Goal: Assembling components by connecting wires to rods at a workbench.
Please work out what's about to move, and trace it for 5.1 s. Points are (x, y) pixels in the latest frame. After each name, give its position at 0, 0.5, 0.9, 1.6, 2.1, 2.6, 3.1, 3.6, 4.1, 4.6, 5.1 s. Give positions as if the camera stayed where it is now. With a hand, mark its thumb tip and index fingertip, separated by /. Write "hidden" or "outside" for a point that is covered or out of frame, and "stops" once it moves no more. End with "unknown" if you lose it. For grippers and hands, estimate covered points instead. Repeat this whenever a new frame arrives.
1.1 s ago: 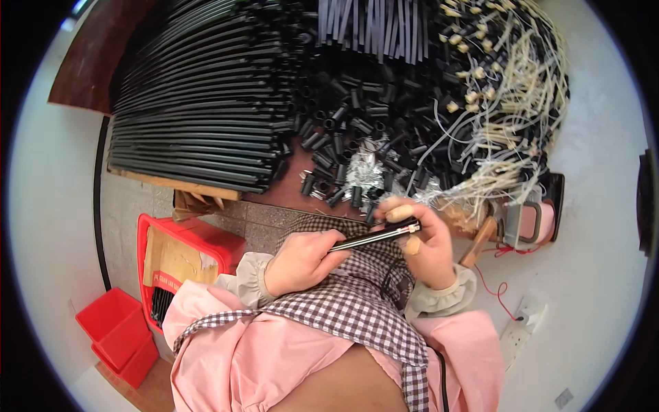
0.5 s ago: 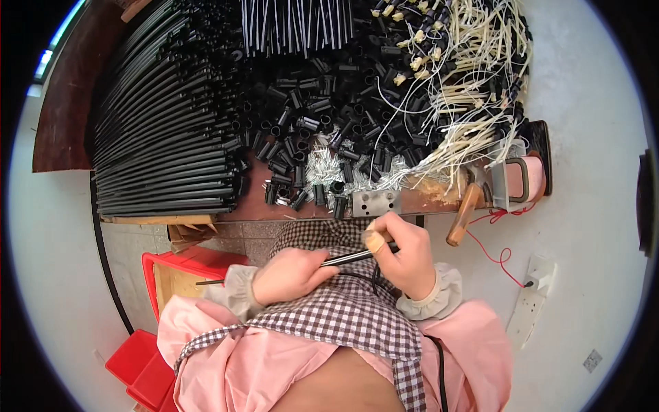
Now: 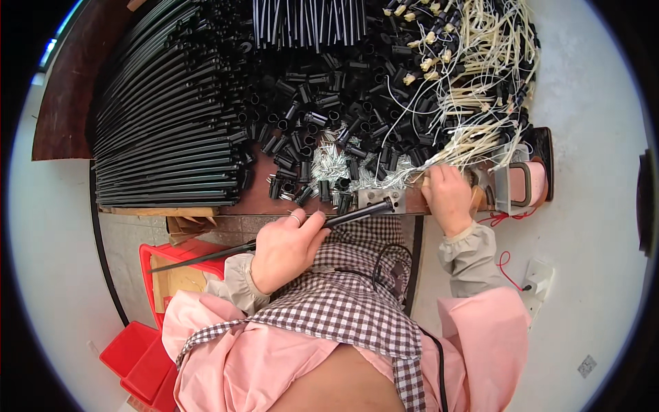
long black rod: (288, 236) (290, 238) (277, 246) (273, 246) (283, 233) (280, 229) (415, 174) outside hidden hidden hidden
wooden-handled claw hammer: (477, 198) (477, 198) (477, 198) (477, 198) (443, 220) (486, 222) (475, 214) stops
white wire assembly with black plug: hidden hidden hidden hidden hidden hidden hidden (526, 101) (367, 131) (320, 207) (334, 232)
left hand: (327, 231)/(315, 228) (334, 227)/(323, 223) (336, 229)/(326, 225) (335, 228)/(326, 225) (334, 223)/(323, 219) (331, 228)/(324, 216) (291, 261)/(292, 244) (307, 20)/(303, 14) (369, 77)/(389, 76) (311, 224)/(318, 182) (327, 238)/(336, 224)
right hand: (428, 182)/(430, 175) (426, 192)/(428, 185) (405, 198)/(401, 192) (401, 201)/(398, 177) (444, 236)/(456, 218) (470, 234)/(467, 226) (533, 141)/(528, 129) (524, 126)/(522, 118) (393, 200)/(395, 157) (404, 211)/(395, 214) (352, 220)/(369, 222)

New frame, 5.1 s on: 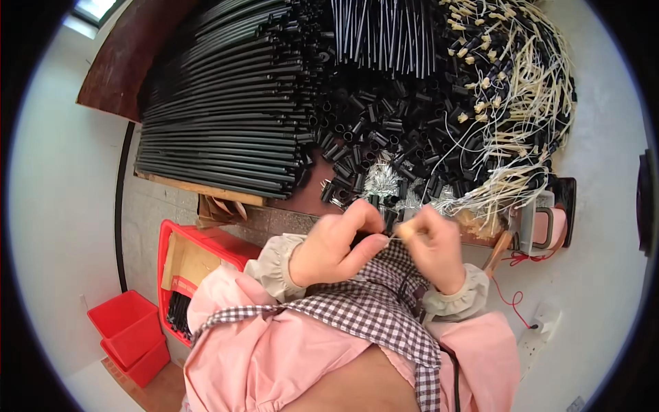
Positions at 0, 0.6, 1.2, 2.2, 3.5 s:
white wire assembly with black plug: (383, 238) (362, 285) (482, 223) (454, 228) (380, 217)
long black rod: hidden hidden (243, 142) (337, 250) (328, 242)
left hand: (379, 241)/(387, 231) (366, 294)/(385, 262) (274, 151)/(285, 131) (378, 259)/(404, 219) (332, 252)/(327, 243)
right hand: (400, 231)/(414, 235) (384, 295)/(378, 281) (548, 253)/(538, 233) (494, 220)/(479, 215) (392, 124)/(401, 115)

